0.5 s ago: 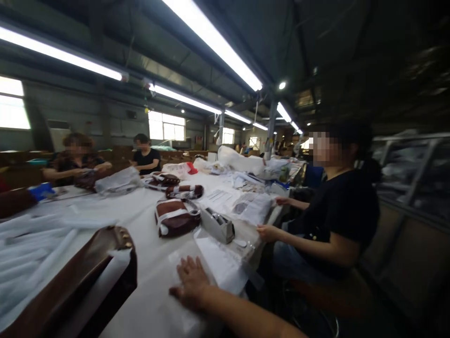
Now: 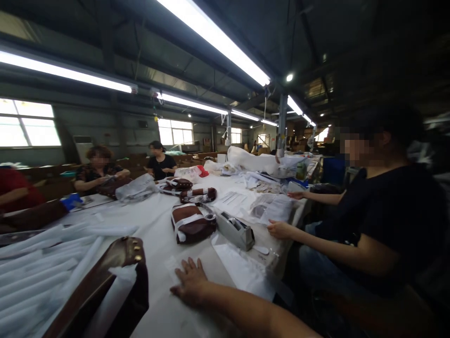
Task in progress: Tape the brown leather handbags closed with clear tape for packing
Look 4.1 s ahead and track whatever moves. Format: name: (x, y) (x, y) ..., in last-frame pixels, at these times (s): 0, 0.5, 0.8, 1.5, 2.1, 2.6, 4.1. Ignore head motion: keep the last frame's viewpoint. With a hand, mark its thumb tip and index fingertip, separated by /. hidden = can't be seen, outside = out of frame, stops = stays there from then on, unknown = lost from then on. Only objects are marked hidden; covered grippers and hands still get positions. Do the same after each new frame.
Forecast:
brown leather handbag: hidden hidden (66, 326) outside outside outside outside
white wrapping strip: (183, 264) (166, 253) (166, 273) (218, 257) (147, 280) hidden (156, 311)
right hand: (169, 293)/(175, 272) (163, 275)/(168, 257) (165, 336)/(168, 302) (210, 263)/(211, 252) (161, 278)/(165, 264) unknown

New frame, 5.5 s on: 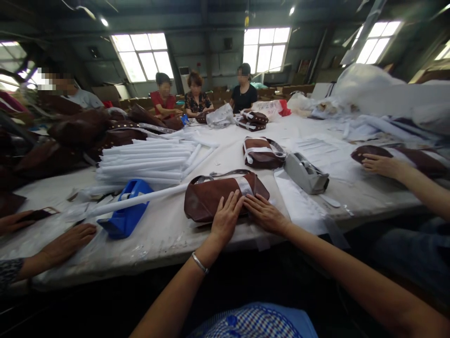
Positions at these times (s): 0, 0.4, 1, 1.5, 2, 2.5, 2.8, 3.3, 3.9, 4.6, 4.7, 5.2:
brown leather handbag: (225, 197) (226, 197) (227, 197) (228, 196) (226, 197) (226, 196) (226, 196) (226, 197) (226, 196) (234, 195) (236, 195) (231, 194)
white wrapping strip: (245, 189) (248, 196) (250, 201) (249, 198) (247, 194) (247, 193) stops
left hand: (234, 212)/(245, 198) (241, 215)/(253, 203) (240, 215)/(253, 203) (242, 216)/(254, 204) (241, 216)/(253, 203) (251, 212)/(252, 202) (250, 212)/(252, 202) (247, 212)/(253, 202) (249, 212)/(253, 202) (252, 212)/(251, 210) stops
right hand: (253, 214)/(244, 203) (267, 236)/(256, 223) (274, 237)/(258, 234) (271, 228)/(258, 225) (258, 212)/(258, 214) (257, 211)/(257, 214) (271, 225)/(262, 215) (271, 235)/(257, 230) (260, 206)/(251, 199) (273, 235)/(261, 226) unknown

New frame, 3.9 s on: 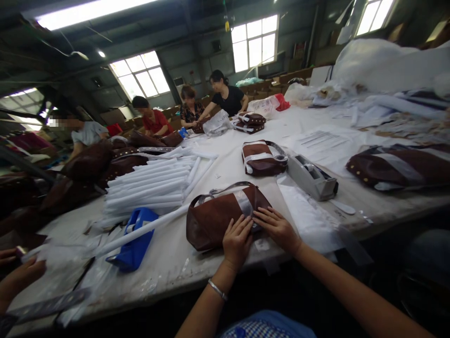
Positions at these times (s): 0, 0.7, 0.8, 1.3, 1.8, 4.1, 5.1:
brown leather handbag: (226, 217) (235, 214) (237, 213) (231, 214) (227, 216) (226, 218) (223, 216)
piece of clear tape: hidden hidden hidden hidden hidden (335, 182) (260, 211)
left hand: (252, 233)/(254, 221) (255, 233)/(254, 230) (255, 232)/(254, 229) (254, 230)/(254, 229) (251, 230)/(254, 228) (242, 231)/(252, 220) (244, 233)/(252, 219)
right hand: (263, 224)/(252, 219) (280, 257)/(265, 250) unknown

